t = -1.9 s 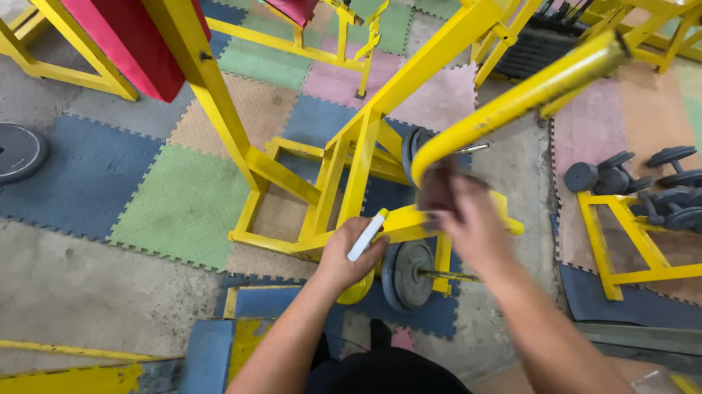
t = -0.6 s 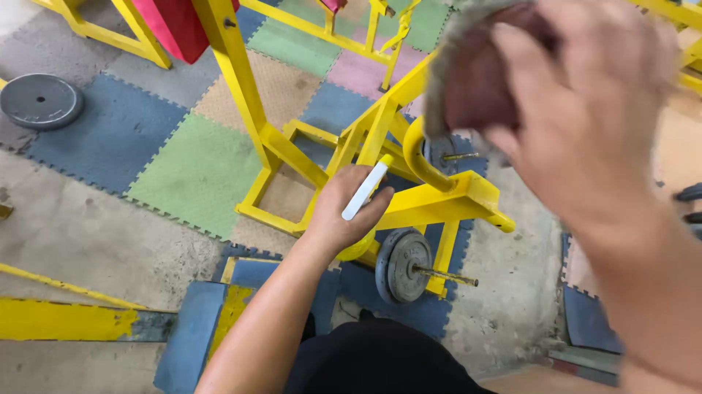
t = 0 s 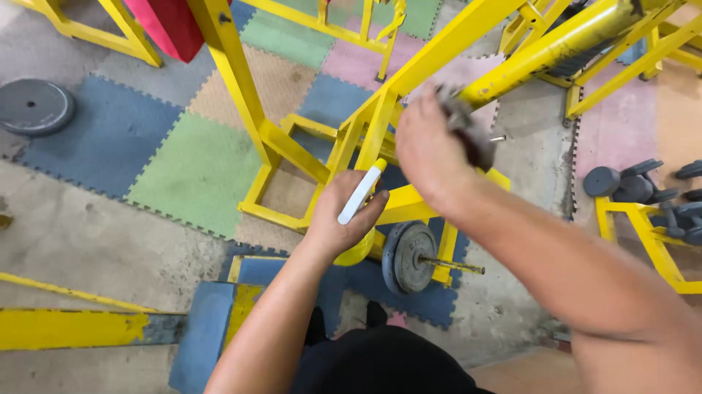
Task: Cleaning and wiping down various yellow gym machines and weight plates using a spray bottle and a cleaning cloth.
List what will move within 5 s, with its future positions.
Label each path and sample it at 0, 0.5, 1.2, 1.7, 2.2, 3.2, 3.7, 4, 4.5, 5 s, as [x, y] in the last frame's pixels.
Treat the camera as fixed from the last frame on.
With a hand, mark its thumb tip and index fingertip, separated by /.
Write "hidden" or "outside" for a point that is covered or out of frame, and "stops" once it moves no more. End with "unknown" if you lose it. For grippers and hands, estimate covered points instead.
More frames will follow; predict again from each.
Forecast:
yellow spray bottle with white trigger head: [356, 219] [345, 221] [357, 206] [363, 196] [376, 159] [393, 94] [363, 90] [344, 116] [349, 176] [356, 196]
maroon and grey cleaning cloth: [463, 126] [508, 195] [411, 146] [489, 105] [450, 161] [450, 134] [507, 123] [470, 75] [411, 185] [389, 199]
left hand: [385, 198]/[371, 196] [374, 197]/[368, 186] [388, 191]/[382, 182] [393, 179]/[383, 174] [405, 147]/[396, 140] [419, 84]/[413, 79] [386, 85]/[385, 81] [362, 116]/[361, 112] [359, 176]/[356, 174] [365, 197]/[361, 194]
right hand: [417, 138]/[421, 117] [528, 198]/[509, 157] [402, 158]/[431, 129] [481, 108]/[479, 110] [438, 161]/[448, 142] [436, 125]/[455, 104] [442, 112]/[457, 104] [434, 57]/[452, 58] [405, 179]/[410, 182] [388, 200]/[394, 198]

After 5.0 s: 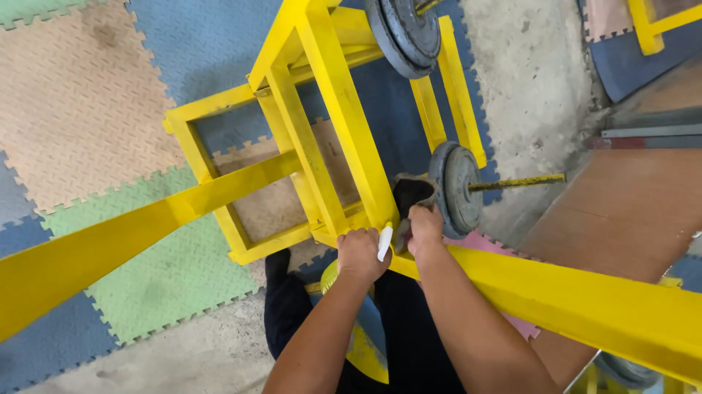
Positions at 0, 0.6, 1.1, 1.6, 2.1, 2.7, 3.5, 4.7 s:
yellow spray bottle with white trigger head: [373, 257] [357, 247] [333, 220] [336, 194] [329, 203] [321, 210] [332, 251] [319, 230]
maroon and grey cleaning cloth: [411, 205] [404, 202] [331, 41] [363, 123] [346, 89] [355, 115] [373, 231] [322, 135]
left hand: [388, 252]/[376, 244] [371, 244]/[363, 229] [345, 211]/[339, 193] [348, 180]/[342, 174] [340, 193]/[331, 182] [330, 199]/[323, 192] [342, 245]/[333, 242] [327, 219]/[321, 214]
right hand: [412, 210]/[417, 194] [382, 233]/[398, 206] [334, 55]/[340, 20] [368, 145]/[367, 116] [338, 122]/[328, 100] [345, 139]/[340, 116] [375, 258]/[365, 238] [317, 147]/[317, 129]

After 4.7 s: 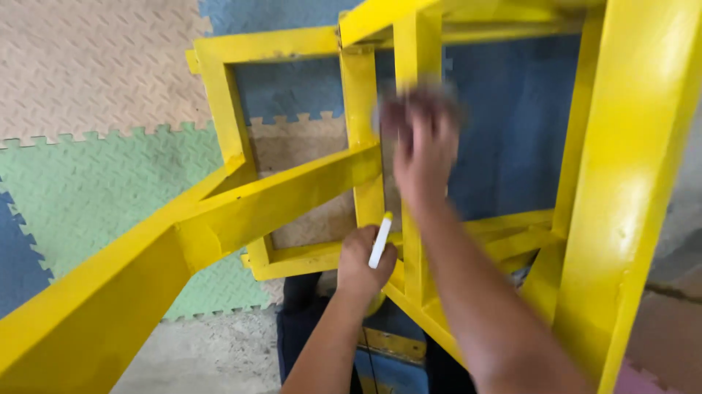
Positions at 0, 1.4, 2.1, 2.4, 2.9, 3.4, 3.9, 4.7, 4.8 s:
yellow spray bottle with white trigger head: [375, 263] [252, 302] [263, 261] [215, 319] hidden hidden hidden hidden hidden
maroon and grey cleaning cloth: [417, 113] [205, 195] [328, 123] [192, 93] hidden hidden hidden hidden hidden
left hand: [390, 247]/[382, 237] [250, 273]/[240, 265] [263, 239]/[254, 225] [197, 275]/[195, 258] unknown
right hand: [401, 133]/[413, 102] [217, 216]/[202, 191] [323, 139]/[327, 120] [176, 121]/[173, 90] unknown

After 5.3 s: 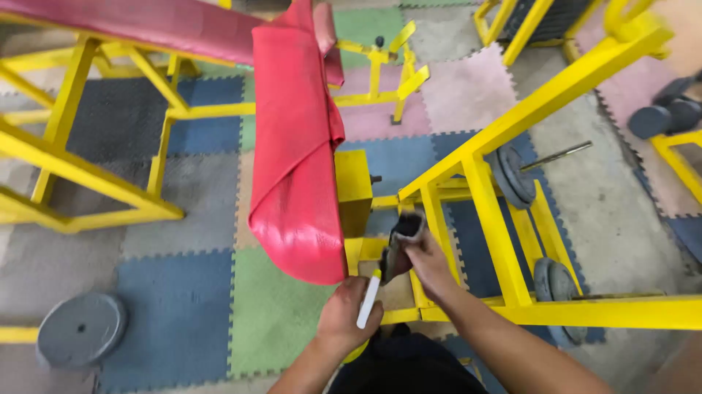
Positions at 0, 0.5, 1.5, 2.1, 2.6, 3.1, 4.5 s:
yellow spray bottle with white trigger head: [363, 320] [364, 346] [206, 337] [175, 330] [167, 330] [190, 322] [104, 259]
maroon and grey cleaning cloth: [401, 243] [361, 247] [335, 272] [330, 290] [196, 213] [289, 275] [172, 122]
left hand: [377, 305]/[372, 289] [380, 327]/[370, 304] [237, 339]/[243, 313] [215, 328]/[215, 294] [202, 370]/[202, 289] [230, 340]/[219, 304] [129, 263]/[144, 245]
right hand: [404, 246]/[402, 230] [359, 242]/[362, 239] [341, 257]/[332, 245] [340, 279]/[334, 271] [212, 260]/[191, 229] [293, 289]/[297, 274] [190, 161]/[162, 101]

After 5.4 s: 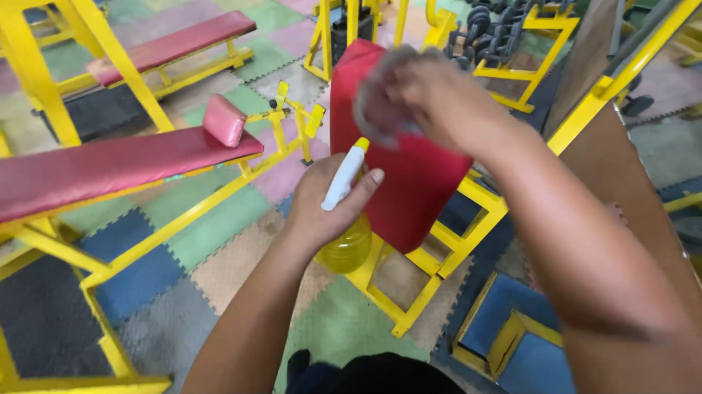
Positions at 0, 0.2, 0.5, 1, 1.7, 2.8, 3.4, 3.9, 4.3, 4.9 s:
yellow spray bottle with white trigger head: [344, 219] [332, 191] [326, 162] [256, 152] [247, 161] [253, 175] [251, 181] [265, 196] [289, 222] [318, 236]
maroon and grey cleaning cloth: [393, 98] [433, 137] [412, 124] [315, 66] [353, 82] [339, 174] [340, 194] [372, 130] [369, 225] [382, 206]
left hand: [378, 176]/[358, 187] [374, 150]/[352, 161] [372, 127]/[348, 132] [284, 124]/[282, 126] [276, 136]/[273, 143] [282, 154]/[280, 152] [279, 162]/[275, 162] [294, 178]/[289, 180] [325, 207]/[315, 205] [350, 218]/[341, 213]
right hand: [414, 110]/[390, 95] [460, 178]/[426, 148] [422, 165]/[401, 133] [314, 73]/[301, 54] [353, 117]/[337, 86] [320, 195]/[315, 181] [319, 206]/[318, 194] [361, 158]/[353, 135] [350, 250]/[344, 239] [358, 228]/[359, 202]

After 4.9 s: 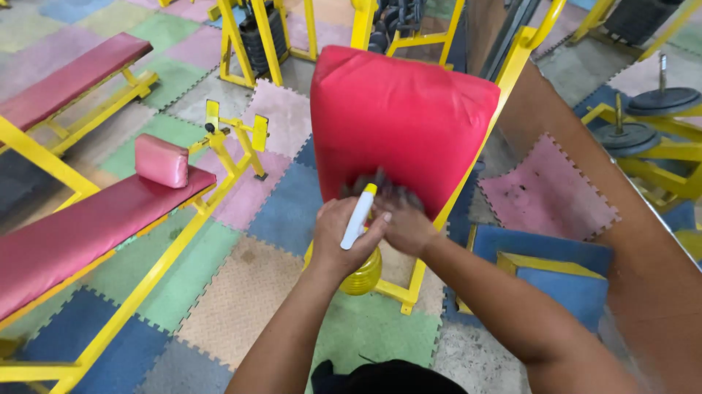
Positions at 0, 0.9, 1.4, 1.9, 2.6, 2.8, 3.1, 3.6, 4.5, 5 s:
yellow spray bottle with white trigger head: [359, 250] [425, 240] [429, 238] [400, 258] [353, 254] [343, 253] [331, 224] [329, 218] [295, 217] [283, 204]
maroon and grey cleaning cloth: [389, 194] [441, 207] [452, 129] [478, 221] [424, 240] [418, 251] [486, 197] [402, 233] [352, 231] [362, 232]
left hand: [386, 219]/[372, 216] [466, 207]/[440, 207] [459, 216]/[432, 201] [429, 228]/[410, 221] [386, 238]/[378, 232] [378, 237]/[365, 240] [367, 215]/[365, 212] [362, 208]/[358, 208] [324, 223]/[323, 221] [298, 224]/[311, 205]
right hand: [374, 224]/[364, 197] [432, 243]/[422, 236] [439, 171]/[424, 152] [489, 231]/[473, 232] [409, 243]/[425, 230] [420, 247]/[436, 242] [476, 210]/[504, 204] [395, 244]/[399, 226] [331, 235]/[332, 230] [352, 229]/[375, 227]

